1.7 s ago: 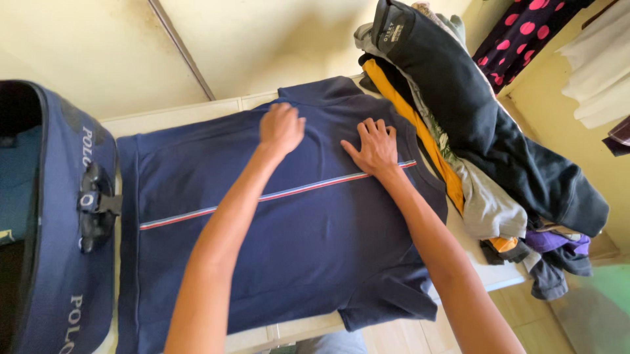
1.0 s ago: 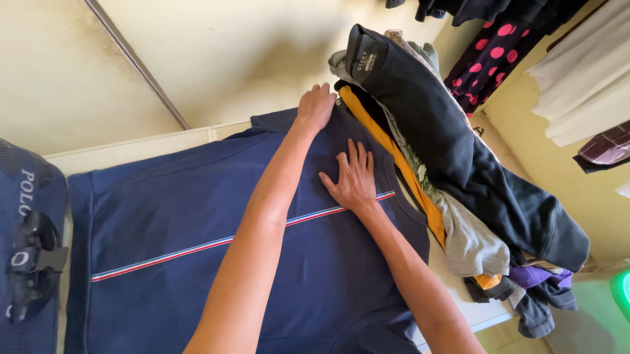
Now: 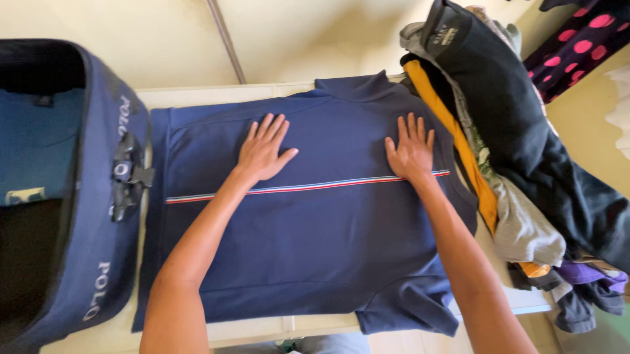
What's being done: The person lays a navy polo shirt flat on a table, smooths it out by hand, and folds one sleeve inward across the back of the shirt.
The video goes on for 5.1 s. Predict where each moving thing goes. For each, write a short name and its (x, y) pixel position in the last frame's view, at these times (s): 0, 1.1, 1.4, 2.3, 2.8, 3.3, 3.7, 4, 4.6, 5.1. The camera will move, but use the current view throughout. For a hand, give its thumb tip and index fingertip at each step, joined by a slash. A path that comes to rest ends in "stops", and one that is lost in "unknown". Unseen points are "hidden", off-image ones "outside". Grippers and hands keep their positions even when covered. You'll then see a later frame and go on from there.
navy shirt with red and white stripe: (310, 189) (310, 186) (308, 186) (307, 183) (309, 184) (310, 183) (306, 184) (300, 185) (302, 180) (302, 178)
left hand: (296, 152)/(285, 121) (234, 135)/(207, 110) (212, 117)/(182, 99) (211, 116)/(179, 99) (215, 118)/(186, 96) (366, 177)/(356, 144) (284, 164)/(269, 135) (227, 159)/(207, 132) (219, 152)/(200, 127) (217, 149)/(203, 131)
right hand: (386, 140)/(402, 117) (315, 117)/(312, 94) (315, 117)/(312, 92) (344, 131)/(356, 104) (386, 132)/(406, 106) (388, 131)/(408, 104) (386, 132)/(405, 105) (382, 131)/(400, 105) (358, 132)/(370, 115) (273, 200)/(277, 166)

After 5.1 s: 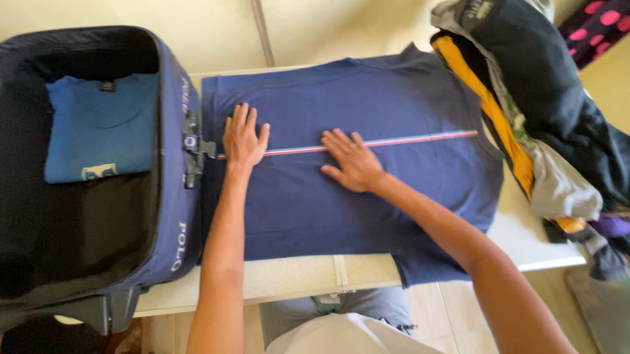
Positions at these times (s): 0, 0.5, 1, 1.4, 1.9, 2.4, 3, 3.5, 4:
navy shirt with red and white stripe: (346, 149) (346, 153) (349, 155) (349, 157) (347, 155) (348, 155) (347, 160) (354, 157) (354, 166)
left hand: (267, 126)/(252, 109) (265, 129)/(253, 111) (410, 182)/(396, 150) (409, 195)/(391, 162) (277, 199)/(253, 175) (264, 213)/(239, 190) (263, 212)/(240, 190) (266, 212)/(245, 190) (370, 225)/(357, 193)
right hand: (323, 169)/(325, 138) (452, 159)/(469, 131) (454, 159)/(471, 131) (455, 160)/(471, 132) (456, 159)/(473, 130) (444, 154)/(469, 129) (337, 208)/(346, 175) (463, 199)/(493, 173) (393, 229)/(405, 197)

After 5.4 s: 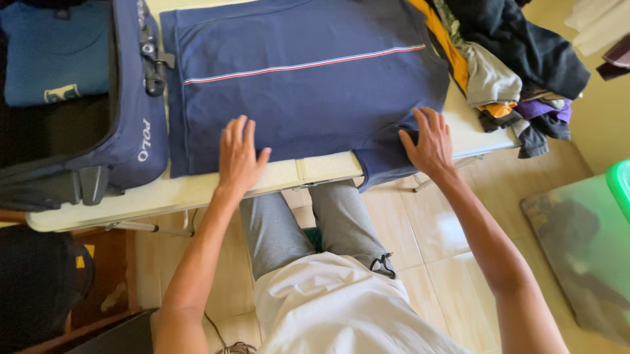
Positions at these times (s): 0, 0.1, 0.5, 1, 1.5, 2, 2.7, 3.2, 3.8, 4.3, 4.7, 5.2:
navy shirt with red and white stripe: (307, 69) (308, 67) (317, 63) (318, 58) (314, 60) (317, 61) (317, 56) (317, 57) (316, 58) (311, 64) stops
left hand: (268, 148)/(250, 121) (297, 150)/(289, 128) (381, 160)/(385, 123) (416, 128)/(416, 104) (419, 142)/(422, 107) (427, 141)/(425, 103) (372, 107)/(364, 78) (374, 109)/(360, 78) (375, 107)/(362, 76) (362, 94)/(349, 68) (284, 105)/(267, 80) (223, 122)/(195, 99)
right hand: (401, 133)/(416, 110) (411, 137)/(428, 113) (422, 147)/(431, 128) (427, 161)/(428, 145) (437, 68)/(440, 65) (446, 70)/(452, 51) (399, 98)/(423, 74) (386, 81)/(397, 57) (414, 75)/(438, 54) (412, 77)/(435, 53) stops

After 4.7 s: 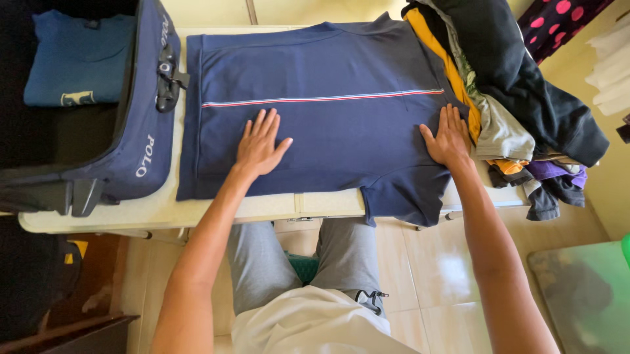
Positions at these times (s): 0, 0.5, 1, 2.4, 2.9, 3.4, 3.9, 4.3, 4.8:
left hand: (290, 140)/(277, 114) (229, 152)/(205, 127) (234, 134)/(209, 115) (235, 89)/(213, 66) (243, 73)/(221, 60) (350, 61)/(338, 40) (271, 61)/(257, 40) (231, 58)/(208, 40) (230, 40)/(205, 33)
right hand: (421, 125)/(447, 106) (418, 125)/(443, 105) (418, 127)/(442, 108) (342, 59)/(352, 37) (367, 56)/(383, 37) stops

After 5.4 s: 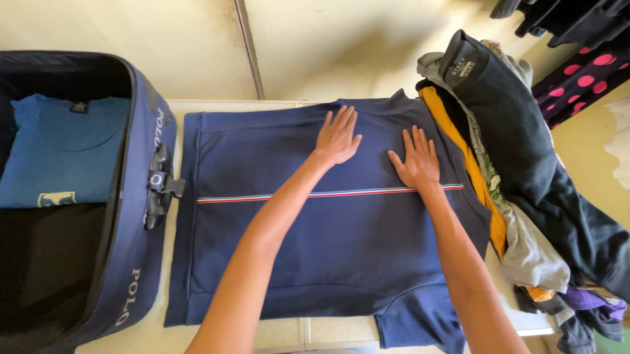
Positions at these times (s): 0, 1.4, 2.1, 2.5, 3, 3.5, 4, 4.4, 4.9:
left hand: (361, 136)/(353, 110) (244, 130)/(229, 110) (247, 129)/(230, 106) (296, 162)/(282, 135) (257, 183)/(241, 155) (250, 189)/(230, 160) (275, 171)/(253, 150) (360, 171)/(347, 148) (359, 170)/(346, 146)
right hand: (390, 153)/(407, 129) (388, 153)/(407, 131) (389, 154)/(408, 132) (337, 172)/(347, 145) (386, 183)/(400, 155) (409, 186)/(423, 162) (453, 136)/(451, 127) (448, 128)/(447, 121) (428, 130)/(425, 126)

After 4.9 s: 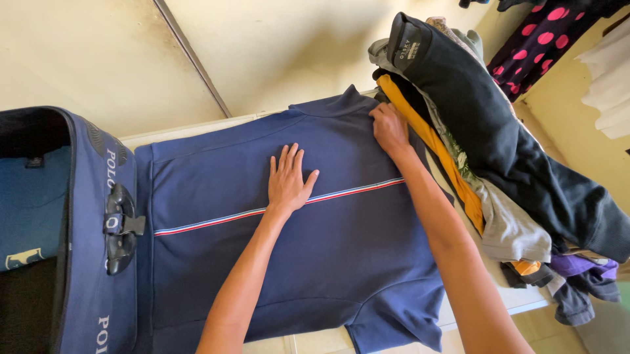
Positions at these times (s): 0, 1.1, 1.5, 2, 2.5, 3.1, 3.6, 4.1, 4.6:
navy shirt with red and white stripe: (297, 204) (293, 205) (293, 206) (293, 208) (294, 217) (291, 219) (288, 224) (286, 227) (292, 227)
left hand: (316, 172)/(299, 150) (317, 171)/(299, 147) (317, 172)/(299, 147) (318, 173)/(300, 148) (356, 205)/(340, 174) (259, 249)/(238, 218) (213, 262)/(188, 235) (213, 261)/(188, 233) (217, 264)/(191, 238)
right hand: (378, 117)/(374, 114) (362, 144)/(370, 119) (365, 144)/(376, 118) (359, 195)/(365, 162) (388, 201)/(397, 167) (386, 201)/(397, 168) (305, 234)/(311, 202) (290, 265)/(296, 226) (414, 251)/(433, 218)

